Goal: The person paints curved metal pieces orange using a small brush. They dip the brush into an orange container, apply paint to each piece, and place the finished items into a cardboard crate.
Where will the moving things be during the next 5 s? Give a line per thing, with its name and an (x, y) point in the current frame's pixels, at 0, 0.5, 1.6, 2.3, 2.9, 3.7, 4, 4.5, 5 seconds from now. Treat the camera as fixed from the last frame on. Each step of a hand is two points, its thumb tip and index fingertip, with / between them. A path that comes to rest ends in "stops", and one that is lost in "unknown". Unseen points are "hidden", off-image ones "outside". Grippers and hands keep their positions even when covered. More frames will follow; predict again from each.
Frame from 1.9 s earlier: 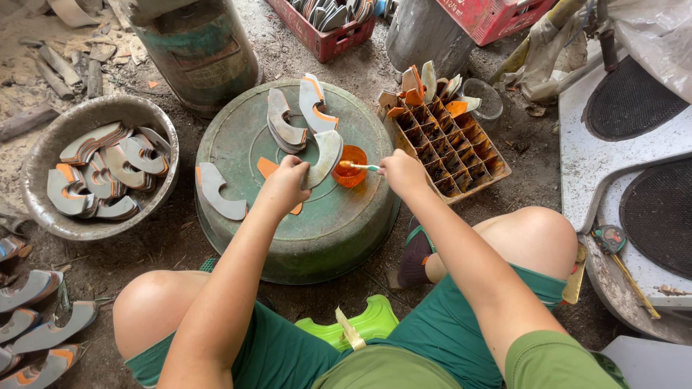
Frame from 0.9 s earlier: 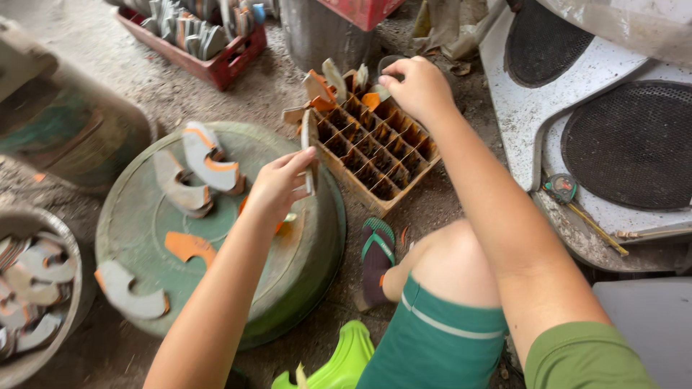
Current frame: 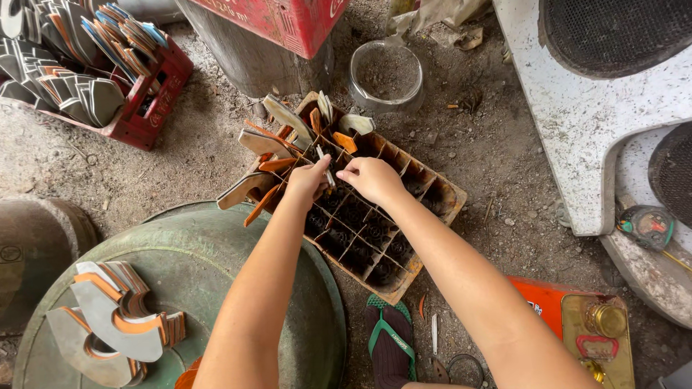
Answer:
gray curved metal piece: (325, 168) (334, 151) (337, 143) (340, 140) (339, 142) (318, 233) stops
orange curved metal piece: (155, 369) (155, 369) (155, 369) (155, 369) (155, 369) (155, 369) (155, 369) (190, 323) (194, 363)
green and white toothbrush: (232, 366) (232, 366) (232, 366) (232, 366) (232, 366) (232, 366) (232, 366) (270, 339) (251, 301)
left hand: (328, 157)/(328, 171) (329, 136)/(330, 154) (326, 132)/(335, 157) (335, 145)/(334, 136) (330, 143)/(337, 135) (301, 161)/(314, 148) (123, 263)/(122, 248) (216, 383)/(178, 378) outside
right hand: (338, 176)/(348, 175) (339, 166)/(348, 161) (339, 146)/(348, 151) (341, 148)/(352, 150) (346, 147)/(355, 150) (384, 127)/(385, 126) (394, 142)/(400, 155) (241, 387)/(261, 356) (263, 330)/(260, 324)

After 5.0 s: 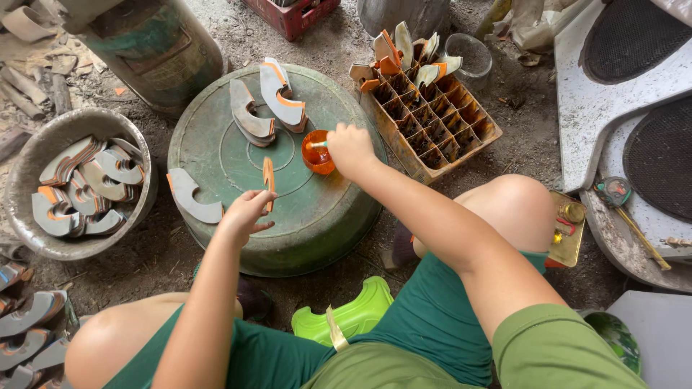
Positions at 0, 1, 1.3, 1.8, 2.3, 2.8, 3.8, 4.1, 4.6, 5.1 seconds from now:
orange curved metal piece: (268, 182) (270, 167) (277, 167) (255, 163) (285, 160) (281, 159) (276, 156) (279, 160) (271, 151) (276, 160)
green and white toothbrush: (323, 144) (335, 157) (334, 152) (341, 152) (333, 158) (307, 170) (327, 154) (339, 138) (303, 176) (314, 158)
left hand: (274, 196)/(271, 197) (266, 193)/(266, 171) (260, 182)/(275, 171) (251, 183)/(257, 172) (275, 178)/(280, 169) (275, 178)/(277, 168) (264, 176)/(271, 169) (260, 175)/(276, 171) (249, 174)/(269, 167) (253, 175)/(267, 169)
right hand: (341, 147)/(340, 142) (348, 171)/(352, 162) (347, 166)/(352, 160) (350, 167)/(356, 162) (339, 171)/(342, 164) (331, 176)/(332, 172) (338, 167)/(339, 162) (350, 154)/(355, 150) (316, 184)/(322, 180) (322, 175)/(328, 174)

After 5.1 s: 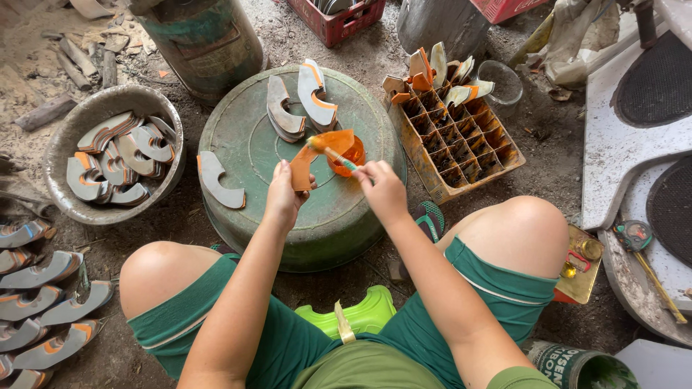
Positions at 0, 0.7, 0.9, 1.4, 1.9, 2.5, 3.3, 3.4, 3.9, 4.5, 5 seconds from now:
orange curved metal piece: (308, 153) (299, 145) (302, 148) (301, 147) (299, 144) (312, 152) (317, 152) (321, 153) (320, 154) (323, 153) (336, 156)
green and white toothbrush: (344, 161) (345, 161) (354, 157) (358, 160) (358, 162) (366, 158) (372, 159) (372, 160) (374, 161) (372, 165) (369, 159)
left hand: (281, 164)/(295, 162) (271, 160)/(288, 160) (275, 162)/(291, 162) (270, 162)/(288, 162) (267, 163)/(286, 161) (304, 170)/(302, 163) (313, 190)/(301, 178) (313, 189)/(302, 176) (318, 191)/(302, 178) (313, 191)/(309, 166) (314, 192)/(319, 167)
right hand: (349, 178)/(355, 178) (355, 176)/(362, 176) (363, 171)/(369, 172) (368, 170)/(373, 173) (365, 175)/(370, 177) (378, 163)/(386, 166) (386, 160)/(394, 168) (385, 168)/(393, 174) (389, 168)/(390, 177) (386, 166)/(386, 179) (381, 171)/(382, 174)

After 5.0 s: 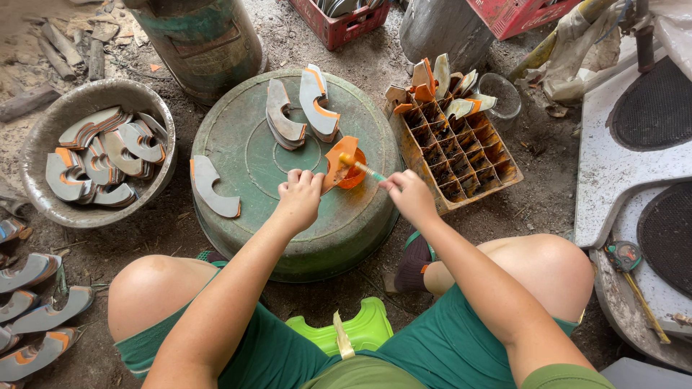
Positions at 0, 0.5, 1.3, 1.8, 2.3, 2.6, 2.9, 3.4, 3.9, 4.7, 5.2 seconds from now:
orange curved metal piece: (337, 166) (328, 163) (336, 168) (335, 165) (333, 164) (332, 163) (327, 164) (322, 158) (335, 153) (347, 182) (301, 158)
green and white toothbrush: (371, 172) (362, 181) (372, 161) (375, 160) (380, 156) (379, 155) (355, 180) (361, 172) (368, 138) (357, 148) (371, 164)
left hand: (313, 203)/(320, 177) (303, 199)/(313, 174) (309, 200)/(320, 177) (307, 199)/(320, 175) (309, 200)/(317, 177) (308, 200)/(315, 176) (309, 198)/(310, 171) (316, 196)/(308, 166) (355, 196)/(322, 160) (320, 199)/(328, 158) (297, 195)/(275, 176)
right hand: (383, 185)/(384, 187) (382, 184)/(386, 186) (377, 177)/(382, 179) (379, 175)/(389, 178) (386, 171)/(396, 175) (387, 171)/(395, 175) (369, 190)/(380, 189) (374, 183)/(378, 183) (347, 171)/(350, 173) (361, 175)/(363, 177) (382, 170)/(387, 170)

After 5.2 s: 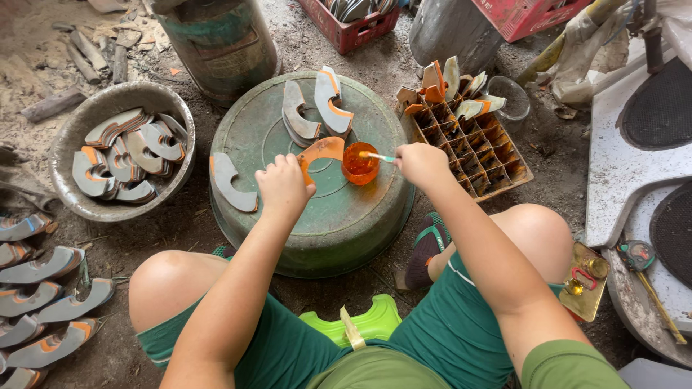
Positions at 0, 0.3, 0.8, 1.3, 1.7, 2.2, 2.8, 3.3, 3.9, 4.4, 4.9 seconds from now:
orange curved metal piece: (316, 151) (325, 156) (326, 147) (339, 149) (341, 145) (338, 137) (342, 141) (341, 140) (329, 136) (326, 133) (332, 138)
green and white toothbrush: (384, 158) (369, 168) (386, 174) (364, 165) (373, 159) (369, 163) (360, 164) (362, 161) (374, 158) (376, 159) (362, 163)
left hand: (311, 187)/(290, 168) (325, 191)/(302, 173) (328, 183)/(303, 166) (336, 184)/(317, 165) (339, 179)/(319, 159) (335, 173)/(314, 154) (336, 177)/(317, 156) (337, 178)/(317, 150) (326, 171)/(304, 151) (322, 169)/(300, 148) (330, 174)/(308, 152)
right hand: (395, 163)/(399, 163) (385, 164)/(387, 164) (397, 180)/(393, 187) (372, 181)/(377, 177) (375, 177)/(380, 176) (378, 179)/(383, 177) (370, 178)/(375, 176) (379, 173)/(383, 172) (383, 173)/(388, 172) (385, 173)/(388, 173) (368, 179)/(372, 177)

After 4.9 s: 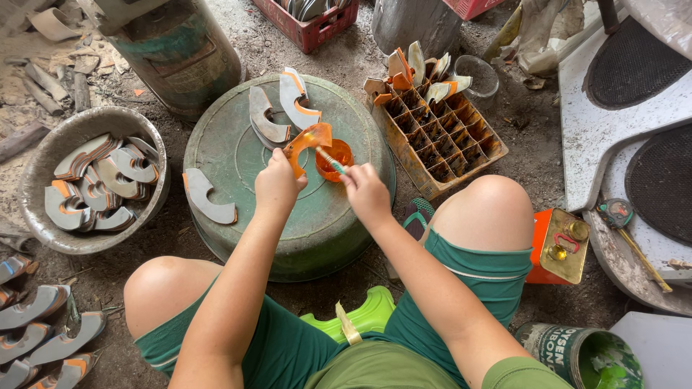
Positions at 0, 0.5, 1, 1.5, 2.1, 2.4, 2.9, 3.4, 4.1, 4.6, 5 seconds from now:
orange curved metal piece: (302, 142) (292, 144) (305, 160) (331, 169) (352, 153) (345, 142) (283, 154) (303, 165) (311, 161) stops
green and white toothbrush: (333, 162) (343, 160) (364, 140) (364, 118) (384, 118) (369, 114) (348, 146) (350, 154) (356, 167) (358, 158) (354, 167)
left hand: (305, 177)/(279, 158) (295, 179)/(270, 164) (315, 185)/(293, 171) (327, 193)/(329, 172) (320, 174)/(329, 149) (317, 172)/(322, 143) (288, 193)/(271, 174) (304, 202)/(289, 178) (306, 198)/(294, 174) stops
right hand: (341, 177)/(345, 174) (353, 175)/(356, 173) (360, 156)/(375, 156) (340, 160)/(343, 144) (357, 142)/(363, 142) (344, 139)/(353, 152) (350, 152)/(368, 152) (357, 165)/(369, 159) (364, 183)/(368, 181) (365, 171)/(368, 166) (359, 179)/(365, 173)

